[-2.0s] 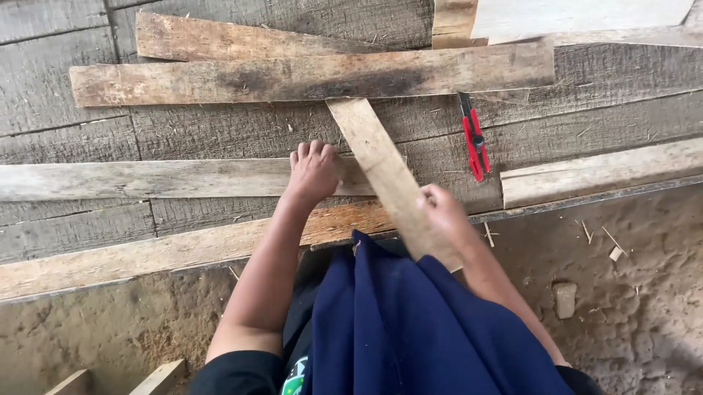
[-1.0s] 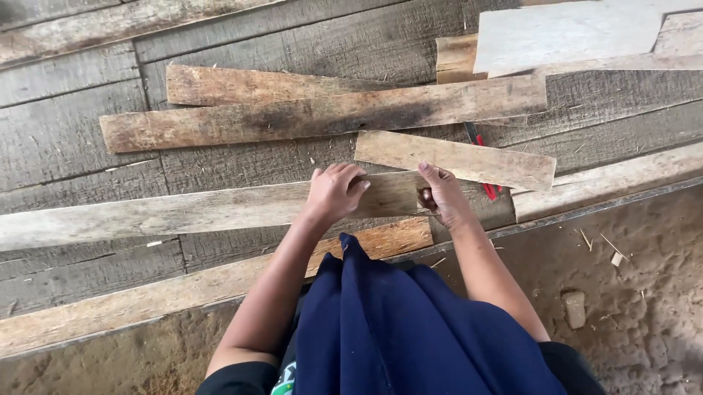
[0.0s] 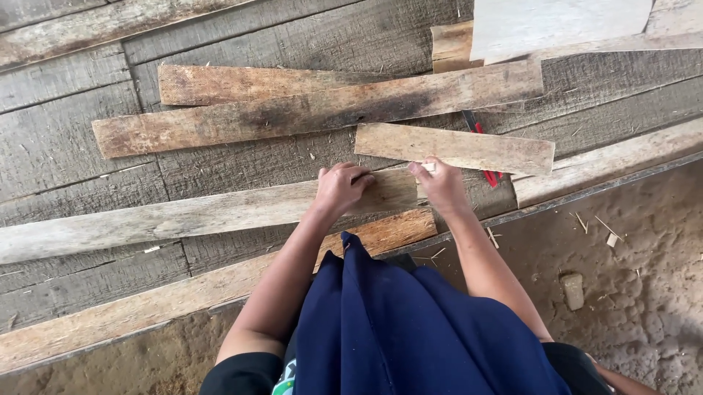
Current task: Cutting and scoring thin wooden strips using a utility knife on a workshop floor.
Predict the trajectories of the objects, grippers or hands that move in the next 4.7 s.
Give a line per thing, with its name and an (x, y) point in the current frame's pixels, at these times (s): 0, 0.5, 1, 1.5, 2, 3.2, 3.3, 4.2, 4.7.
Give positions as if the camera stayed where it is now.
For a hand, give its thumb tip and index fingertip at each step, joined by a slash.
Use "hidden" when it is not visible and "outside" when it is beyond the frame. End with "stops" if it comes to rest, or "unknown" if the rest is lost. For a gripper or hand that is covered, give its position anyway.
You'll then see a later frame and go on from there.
small square wood offcut: (423, 190) (423, 190) (420, 196) (416, 193) (420, 187) (425, 217) (404, 200) hidden hidden
left hand: (372, 179)/(371, 174) (366, 174)/(367, 169) (363, 173)/(362, 166) (363, 168)/(362, 162) (361, 169)/(362, 160) (369, 196)/(365, 156) (371, 197)/(365, 156) (385, 172)/(382, 160) (384, 215)/(384, 177)
right hand: (407, 163)/(417, 177) (434, 149)/(437, 167) (410, 201)/(413, 198) (408, 192)/(409, 193) (448, 179)/(440, 174) (425, 223)/(419, 220) (407, 205)/(401, 188) outside (471, 146)/(466, 141)

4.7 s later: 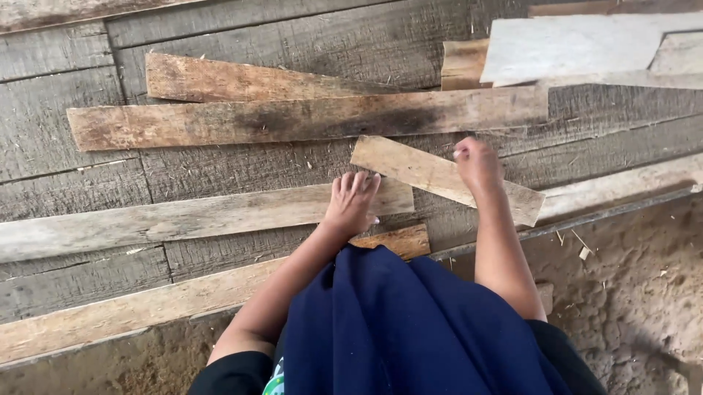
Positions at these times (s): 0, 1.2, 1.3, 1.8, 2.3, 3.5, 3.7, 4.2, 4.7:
short light wooden strip: (448, 179) (448, 179) (448, 179) (448, 179) (448, 179) (476, 143) (466, 128) stops
long pale grey wooden strip: (181, 219) (181, 219) (181, 219) (181, 219) (181, 219) (181, 219) (200, 212) (354, 180) (373, 175)
red utility knife: hidden (424, 223) (423, 219) (423, 219) (426, 215) (468, 178) (449, 204) (457, 154) (417, 152)
left hand: (370, 215)/(375, 178) (393, 196)/(395, 166) (394, 196)/(395, 167) (394, 195)/(396, 166) (395, 197)/(396, 167) (383, 209)/(376, 163) (397, 211)/(395, 167) (349, 210)/(336, 162) (345, 185)/(344, 150)
right hand: (460, 157)/(456, 151) (414, 192)/(419, 190) (415, 187)/(416, 185) (410, 187)/(414, 184) (413, 181)/(418, 180) (461, 178)/(466, 180) (426, 187)/(435, 183) (450, 158)/(454, 156) (416, 165)/(411, 151)

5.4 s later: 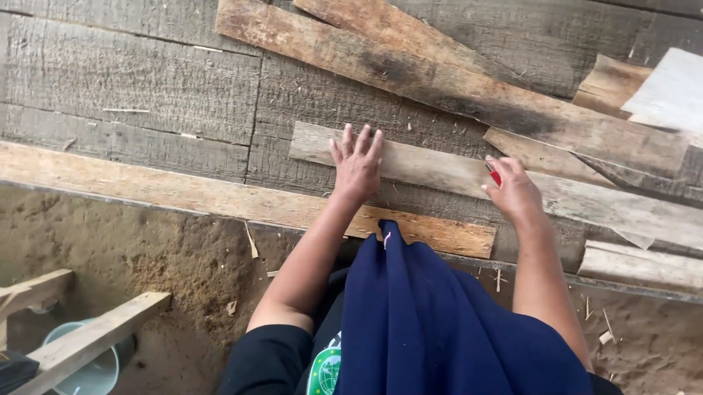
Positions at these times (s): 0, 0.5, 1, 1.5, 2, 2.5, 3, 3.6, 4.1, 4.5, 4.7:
long pale grey wooden strip: (533, 192) (561, 209) (590, 217) (594, 243) (608, 231) (623, 234) outside outside outside outside outside
red utility knife: (497, 179) (590, 190) (561, 196) (560, 244) (534, 222) (470, 238) (471, 230) stops
left hand: (378, 160)/(378, 131) (420, 180)/(447, 151) (435, 186)/(443, 174) (445, 218)/(453, 191) (438, 213)/(458, 191) (473, 200)/(466, 191) (517, 204)/(491, 204) (702, 197)/(699, 184) outside outside outside
right hand: (488, 187)/(490, 156) (573, 202)/(573, 189) (553, 205)/(550, 192) (551, 253)/(539, 226) (545, 244)/(540, 218) (472, 250)/(482, 234) (535, 264)/(543, 235) (648, 217)/(670, 203) outside outside outside

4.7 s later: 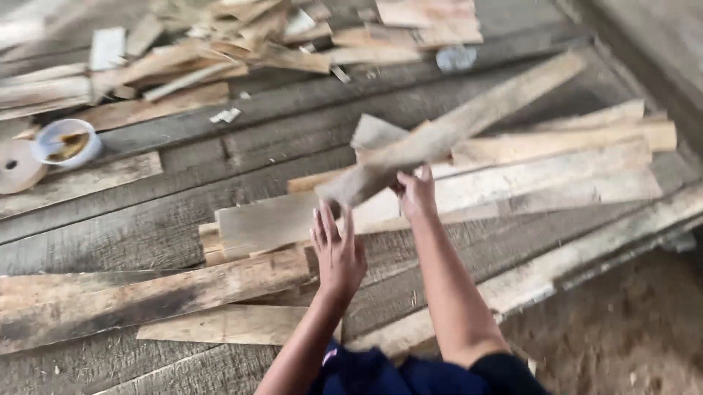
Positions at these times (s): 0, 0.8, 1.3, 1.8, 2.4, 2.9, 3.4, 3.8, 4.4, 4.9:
long pale grey wooden strip: (456, 124) (474, 89) (458, 86) (450, 86) (447, 83) (442, 89) (435, 94) (351, 126) stops
left hand: (355, 243)/(350, 207) (385, 176)/(370, 155) (390, 172)/(383, 165) (342, 149)/(317, 138) (334, 147)/(315, 141) (338, 149)/(318, 139) (339, 157)/(318, 147) (359, 183)/(357, 167) (300, 328)/(310, 326) outside/(218, 390)
right hand: (400, 172)/(426, 158) (391, 124)/(423, 119) (383, 117)/(410, 111) (405, 107)/(424, 103) (413, 98)/(427, 96) (407, 101)/(420, 97) (399, 106)/(413, 100) (390, 146)/(390, 141) (321, 326)/(308, 313) (240, 317)/(230, 287)

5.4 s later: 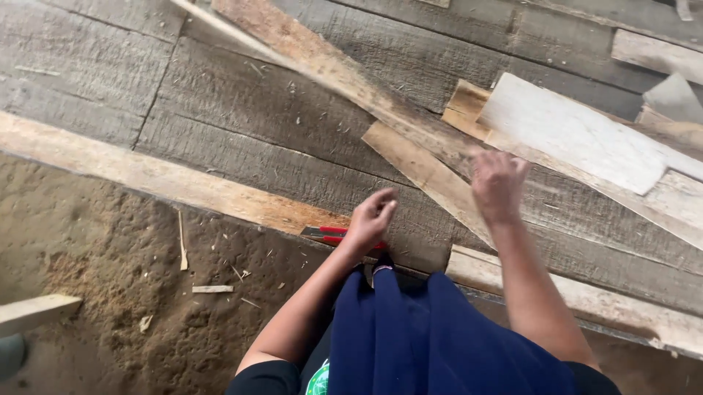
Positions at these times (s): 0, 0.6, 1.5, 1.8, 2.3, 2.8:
red utility knife: (338, 237) (338, 237) (338, 237) (338, 237) (332, 222) (322, 228)
long wooden strip with black stain: (324, 80) (311, 138) (332, 102) stops
orange-brown wooden strip: (324, 59) (339, 97) (364, 131) (339, 141) (320, 161) (316, 162)
left hand: (396, 207)/(395, 193) (362, 187)/(358, 184) (390, 156)/(390, 154) (370, 163)/(369, 163) (336, 170)/(335, 176) (327, 171)/(330, 187)
right hand: (476, 160)/(470, 154) (453, 190)/(468, 161) (499, 192)/(505, 189) (490, 187)/(497, 175) (336, 237)/(337, 229) (345, 234)/(342, 225)

